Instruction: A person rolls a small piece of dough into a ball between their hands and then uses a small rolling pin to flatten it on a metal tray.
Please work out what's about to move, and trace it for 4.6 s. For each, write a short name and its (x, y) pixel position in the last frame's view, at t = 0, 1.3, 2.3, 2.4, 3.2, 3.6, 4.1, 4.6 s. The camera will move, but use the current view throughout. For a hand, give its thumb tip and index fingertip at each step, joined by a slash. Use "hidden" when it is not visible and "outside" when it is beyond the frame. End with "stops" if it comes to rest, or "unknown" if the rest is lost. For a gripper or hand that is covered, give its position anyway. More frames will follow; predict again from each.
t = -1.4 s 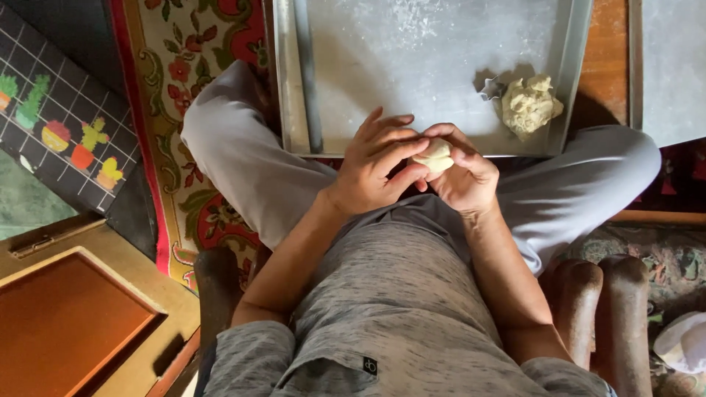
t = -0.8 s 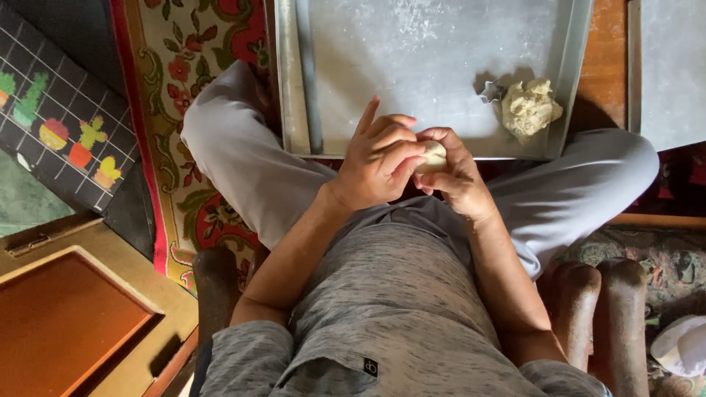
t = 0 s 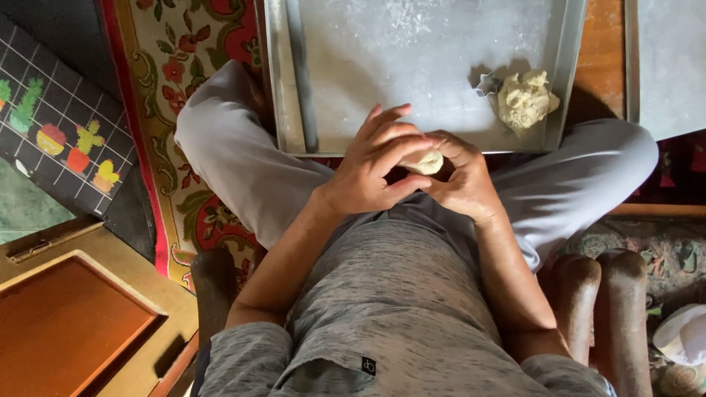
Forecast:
small piece of dough: (427, 162) (415, 157) (419, 156) (419, 159) (412, 161) (412, 161) (419, 152) (411, 159)
left hand: (430, 170)/(426, 156) (406, 151)/(413, 146) (405, 146)/(411, 136) (401, 145)/(415, 141) (406, 146)/(409, 144) (409, 148)/(411, 131) (414, 154)/(412, 128) (406, 146)/(409, 135)
right hand: (413, 171)/(412, 142) (418, 163)/(423, 145) (428, 161)/(439, 141) (423, 163)/(433, 147) (424, 155)/(427, 151) (420, 159)/(429, 145) (421, 157)/(435, 142) (429, 151)/(436, 147)

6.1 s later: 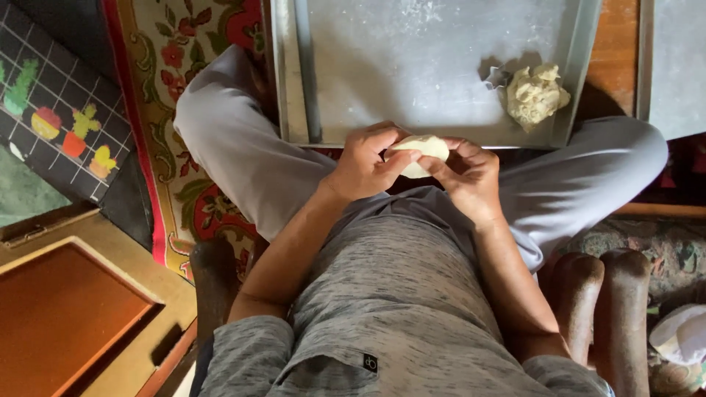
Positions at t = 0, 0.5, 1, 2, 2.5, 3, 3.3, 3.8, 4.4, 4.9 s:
small piece of dough: (419, 153) (427, 152) (423, 149) (423, 151) (432, 166) (439, 167) (437, 155) (422, 156) stops
left hand: (408, 149)/(407, 149) (422, 156)/(417, 145) (414, 144)/(416, 139) (418, 147)/(412, 144) (427, 161)/(429, 153) (425, 171)/(427, 166) (420, 171)/(402, 143) (424, 166)/(413, 143) (421, 167)/(415, 144) (424, 167)/(410, 137)
right hand: (423, 153)/(431, 141) (441, 141)/(443, 138) (427, 151)/(437, 140) (433, 144)/(439, 134) (426, 173)/(435, 155) (430, 178)/(433, 146) (432, 166)/(438, 149) (433, 169)/(431, 147) (435, 158)/(432, 150) (440, 157)/(439, 153)

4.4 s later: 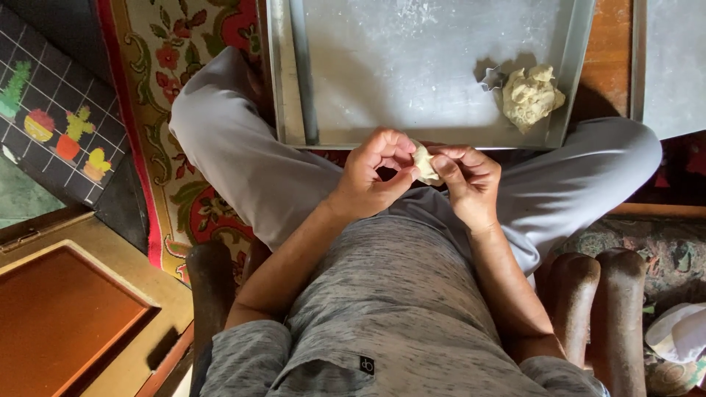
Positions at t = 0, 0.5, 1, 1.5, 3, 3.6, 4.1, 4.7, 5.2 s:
small piece of dough: (424, 163) (422, 161) (413, 156) (411, 156) (417, 143) (419, 147) (421, 149) (413, 163) (409, 147)
left hand: (420, 168)/(413, 146) (423, 169)/(409, 139) (404, 162)/(408, 118) (409, 163)/(407, 118) (427, 175)/(409, 105) (419, 162)/(423, 127) (409, 154)/(410, 145) (410, 157)/(404, 141) (424, 163)/(409, 137)
right hand: (434, 159)/(431, 152) (439, 159)/(437, 154) (432, 161)/(436, 158) (423, 175)/(432, 145) (435, 156)/(426, 155) (436, 149)/(435, 144) (446, 145)/(440, 141) (417, 159)/(422, 147) (422, 145)/(427, 137)

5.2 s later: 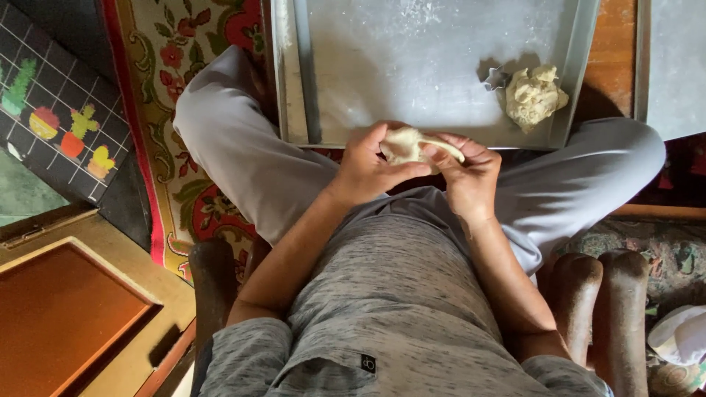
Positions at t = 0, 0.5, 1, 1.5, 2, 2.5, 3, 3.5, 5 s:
small piece of dough: (411, 146) (430, 154) (425, 151) (414, 141) (413, 66) (394, 77) (430, 68) (420, 86) (407, 85)
small gray rolling pin: (308, 66) (308, 66) (308, 66) (308, 66) (308, 66) (308, 66) (308, 66) (309, 63) (406, 91)
left hand: (426, 161)/(411, 135) (418, 159)/(410, 144) (408, 141)/(403, 154) (416, 144)/(403, 166) (396, 84)/(405, 68) (477, 52)/outside (451, 13)/outside (325, 75)/(319, 41) (398, 70)/(394, 26)
right hand: (424, 144)/(429, 136) (429, 167)/(436, 152) (420, 168)/(421, 164) (421, 162)/(422, 165) (428, 140)/(434, 121) (421, 139)/(422, 137) (434, 134)/(433, 131) (362, 70)/(383, 22) (431, 42)/outside

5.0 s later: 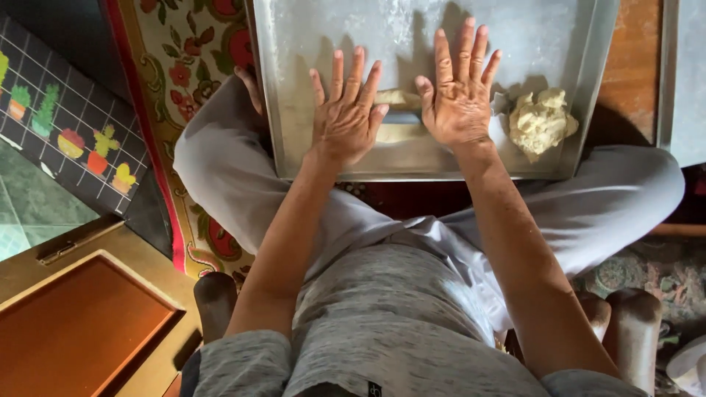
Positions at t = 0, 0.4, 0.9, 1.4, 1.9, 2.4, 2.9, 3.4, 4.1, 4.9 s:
small gray rolling pin: (402, 117) (404, 103) (407, 84) (406, 107) (404, 103) (401, 116) (400, 128) (399, 135) (397, 141) (396, 151)
left hand: (386, 106)/(380, 63) (384, 73)/(378, 25) (388, 34)/outside (383, 65)/(369, 17) (385, 64)/(366, 16) (374, 89)/(366, 42) (373, 108)/(365, 66) (374, 123)/(365, 82) (375, 135)/(361, 93) (376, 147)/(357, 103)
right hand: (419, 77)/(443, 30) (420, 49)/(446, 0) (426, 12)/outside (432, 51)/(468, 2) (427, 44)/outside (415, 76)/(447, 27) (415, 102)/(439, 53) (415, 117)/(436, 68) (411, 128)/(430, 80) (404, 154)/(424, 97)

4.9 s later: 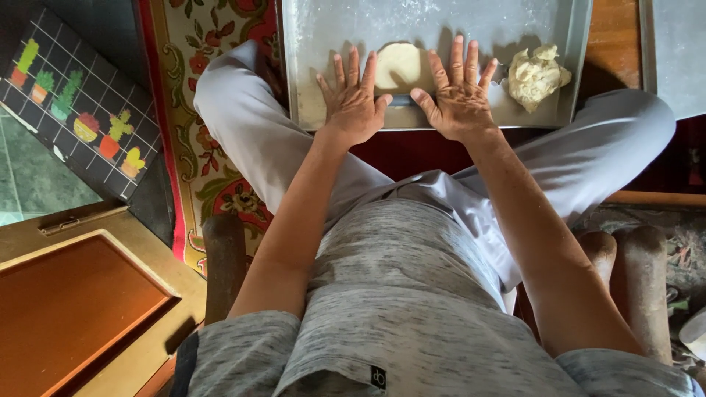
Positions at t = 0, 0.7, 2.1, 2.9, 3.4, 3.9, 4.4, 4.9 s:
small piece of dough: (403, 72) (403, 72) (407, 79) (407, 47) stops
small gray rolling pin: (405, 100) (405, 120) (411, 110) (411, 110) (406, 114) (406, 109) (405, 96) (404, 84)
left hand: (387, 95)/(370, 52) (385, 100)/(365, 58) (374, 55)/(385, 61) (374, 98)/(369, 97) (380, 117)/(373, 118) (377, 117)/(368, 114) (397, 86)/(392, 46) (394, 63)/(384, 23)
right hand: (414, 92)/(431, 47) (428, 103)/(444, 58) (431, 63)/(426, 61) (454, 83)/(466, 71) (432, 78)/(432, 73) (426, 116)/(430, 110) (421, 63)/(432, 20) (411, 56)/(433, 15)

